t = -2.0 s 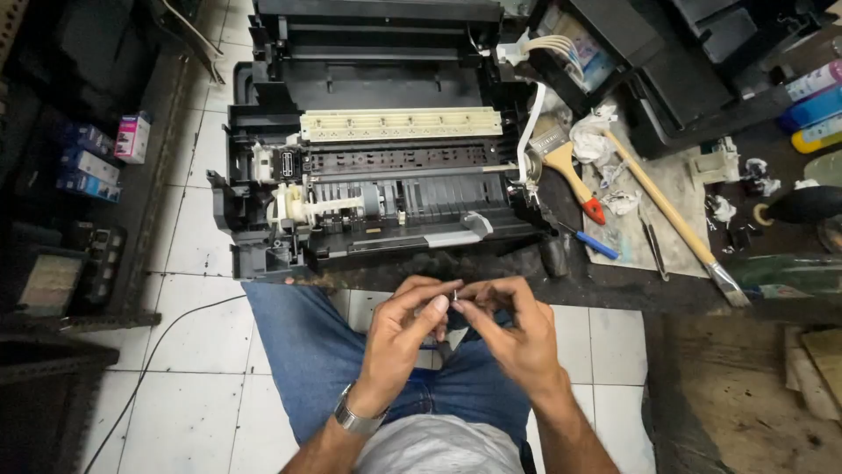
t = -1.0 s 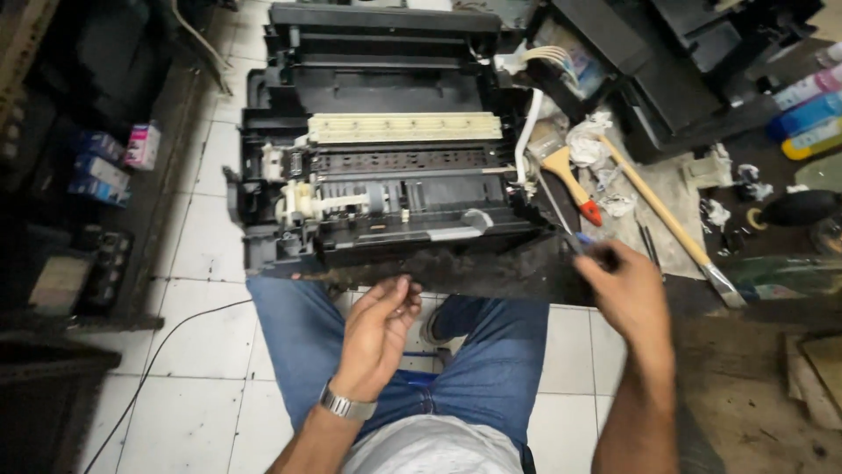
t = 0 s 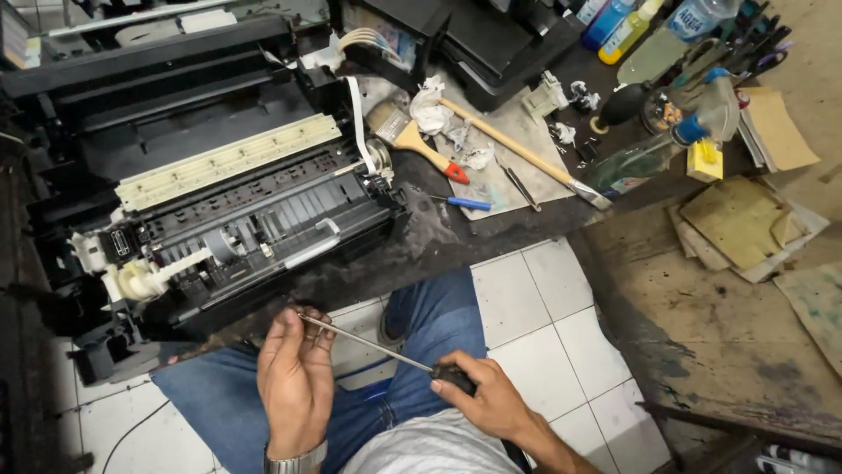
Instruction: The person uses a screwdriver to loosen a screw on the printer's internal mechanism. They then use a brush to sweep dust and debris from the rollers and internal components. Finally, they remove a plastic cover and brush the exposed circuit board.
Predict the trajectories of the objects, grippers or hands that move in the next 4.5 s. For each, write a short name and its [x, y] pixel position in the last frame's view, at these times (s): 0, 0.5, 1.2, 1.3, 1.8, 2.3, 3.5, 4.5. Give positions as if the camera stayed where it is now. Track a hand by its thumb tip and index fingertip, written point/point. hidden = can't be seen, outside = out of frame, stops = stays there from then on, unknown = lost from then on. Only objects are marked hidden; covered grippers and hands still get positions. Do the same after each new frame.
long black-handled screwdriver: [392, 354] [385, 350] [374, 364] [370, 367] [363, 383] [342, 405] [336, 422] [334, 419]
small metal screw: [297, 313] [289, 316] [292, 307] [290, 306] [294, 297] [292, 292] [286, 295] [288, 288]
left hand: [290, 315]/[296, 314] [279, 315]/[290, 315] [286, 309]/[291, 306] [283, 310]/[286, 303] [304, 314]/[303, 300] [298, 319]/[289, 308] [300, 344]/[304, 339] [309, 333]/[318, 333]
right hand: [433, 384]/[436, 377] [429, 379]/[433, 371] [410, 400]/[409, 400] [406, 404]/[401, 404] [399, 417]/[390, 416] [380, 434]/[371, 430] [361, 442]/[348, 438] [371, 418]/[363, 439]

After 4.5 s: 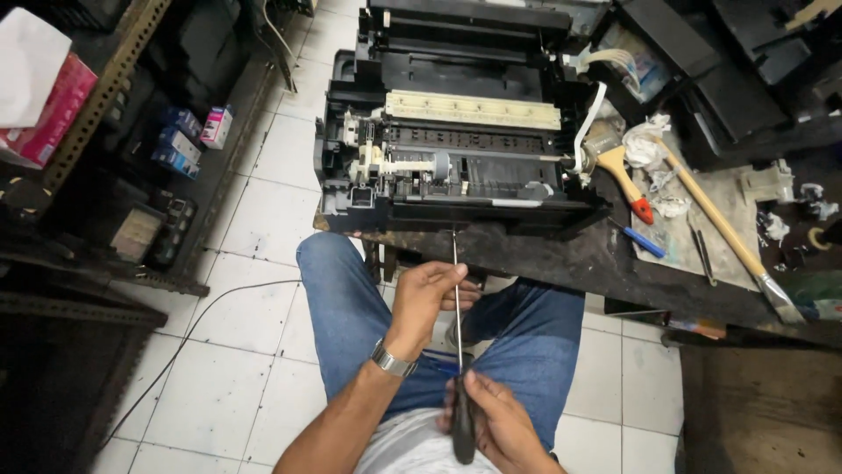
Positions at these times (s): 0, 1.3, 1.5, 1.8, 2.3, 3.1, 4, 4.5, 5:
long black-handled screwdriver: [459, 345] [466, 347] [466, 344] [466, 345] [464, 342] [452, 344] [460, 336] [461, 342] [641, 427]
left hand: [466, 268]/[469, 274] [466, 260]/[472, 268] [465, 261]/[470, 267] [469, 259]/[467, 269] [470, 261]/[456, 275] [470, 219]/[467, 213] [480, 217]/[463, 216] [474, 217]/[462, 217] [475, 222]/[474, 206]
right hand: [467, 371]/[449, 386] [475, 369]/[454, 389] [468, 366]/[453, 386] [461, 371]/[456, 385] [463, 368]/[450, 371] [456, 368]/[435, 367] [458, 363]/[444, 360] [467, 358]/[441, 354] [614, 400]/[586, 386]

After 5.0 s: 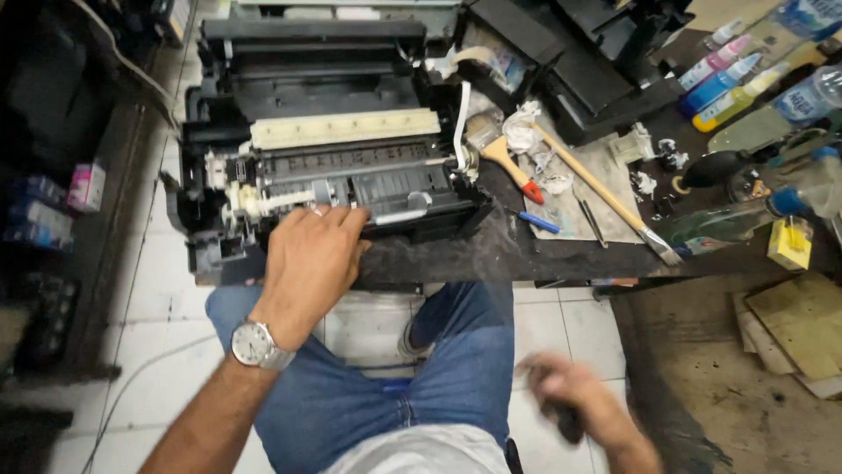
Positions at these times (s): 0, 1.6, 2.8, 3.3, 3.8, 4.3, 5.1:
long black-handled screwdriver: [559, 402] [538, 189] stops
long wooden-handled brush: [606, 194] [617, 204] [426, 316] [429, 304] [436, 286] [430, 278] [409, 285]
left hand: [367, 241]/[361, 225] [275, 263]/[254, 200] [251, 279]/[237, 205] [258, 276]/[228, 202] [262, 278]/[227, 202] stops
right hand: [537, 380]/[513, 371] [585, 265]/[611, 259] [392, 305]/[400, 301] [403, 295]/[413, 290] [417, 277]/[433, 273] [402, 270]/[415, 265] [397, 276]/[416, 272]

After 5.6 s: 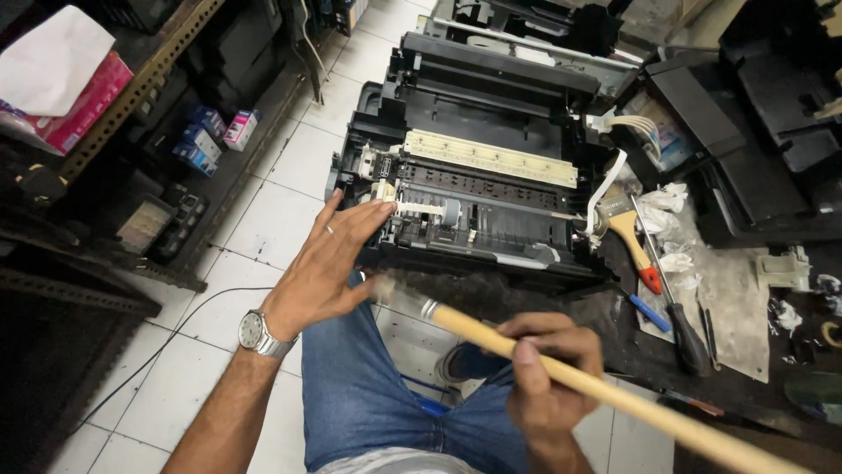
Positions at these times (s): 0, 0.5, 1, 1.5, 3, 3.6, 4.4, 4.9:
long wooden-handled brush: [579, 382] [521, 358] [547, 400] [618, 436] [540, 404] [544, 399] [626, 407] [606, 415]
left hand: [385, 276]/[388, 209] [386, 273]/[388, 208] [389, 283]/[395, 213] [530, 270]/[548, 253] [526, 269]/[537, 249] stops
right hand: [529, 341]/[539, 343] [515, 357]/[532, 356] [506, 399]/[518, 397] [548, 445]/[547, 441] [491, 386]/[489, 385] [492, 387]/[492, 384] [541, 420]/[541, 415] [534, 401]/[532, 403]

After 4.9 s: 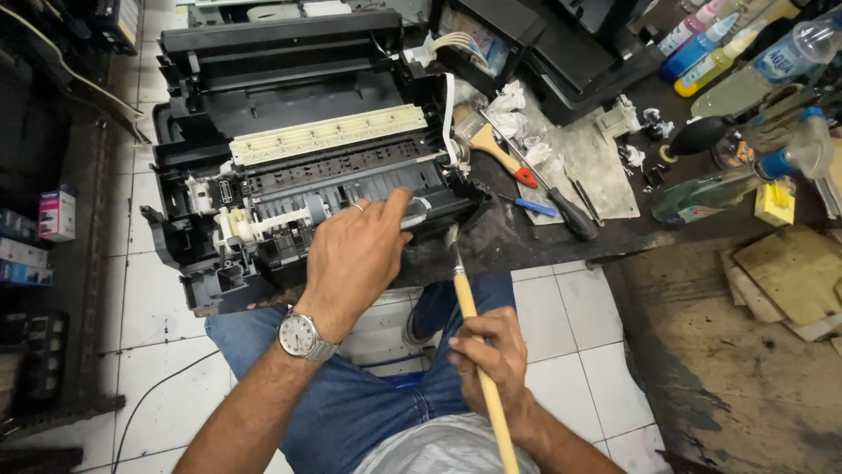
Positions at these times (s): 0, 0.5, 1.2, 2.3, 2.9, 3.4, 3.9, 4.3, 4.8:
long wooden-handled brush: [479, 353] [475, 349] [499, 344] [612, 200] [604, 190] stops
left hand: [408, 231]/[402, 203] [408, 233]/[399, 204] [405, 234]/[394, 206] [330, 345]/[331, 334] [307, 358]/[305, 350] [344, 265]/[366, 258] [366, 231]/[385, 225] [381, 232]/[393, 234] [384, 227]/[389, 226]
right hand: [460, 343]/[456, 348] [457, 352]/[455, 351] [477, 355]/[475, 347] [628, 227]/[603, 209] [627, 205]/[618, 182] [529, 230]/[530, 173] [466, 225]/[470, 187] [468, 232]/[475, 196] [503, 187]/[501, 150]

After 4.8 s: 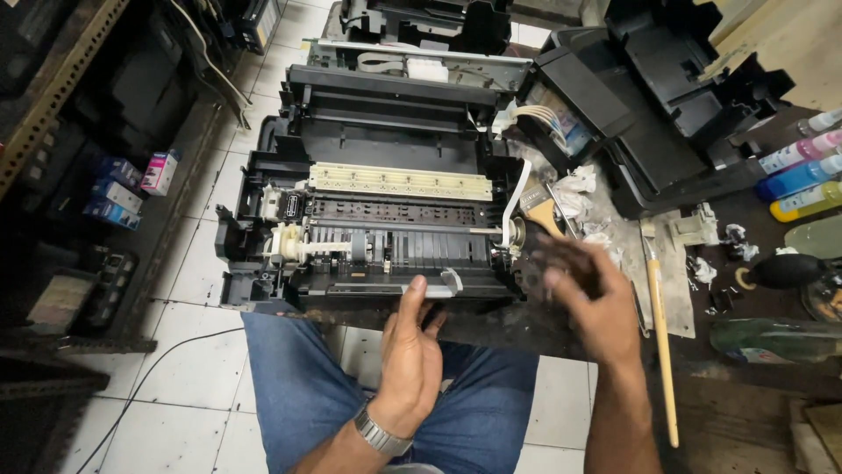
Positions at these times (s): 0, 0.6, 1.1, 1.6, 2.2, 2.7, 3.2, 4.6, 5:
long wooden-handled brush: [660, 332] [660, 332] [660, 332] [658, 327] [740, 389] [514, 296] [569, 262] [531, 214] [470, 228]
left hand: [418, 284]/[424, 282] [438, 273]/[435, 283] [419, 289]/[414, 300] [419, 292]/[419, 308] [420, 301]/[409, 322] [431, 308]/[429, 320] [435, 325]/[414, 329] [413, 328]/[407, 290] [341, 125]/[341, 84]
right hand: [545, 279]/[555, 239] [528, 164]/[547, 157] [531, 109]/[527, 110] [660, 340]/[681, 345] [775, 413]/[738, 371] [576, 289]/[562, 255] [584, 247]/[600, 230] [499, 175]/[494, 164] [454, 181]/[464, 191]

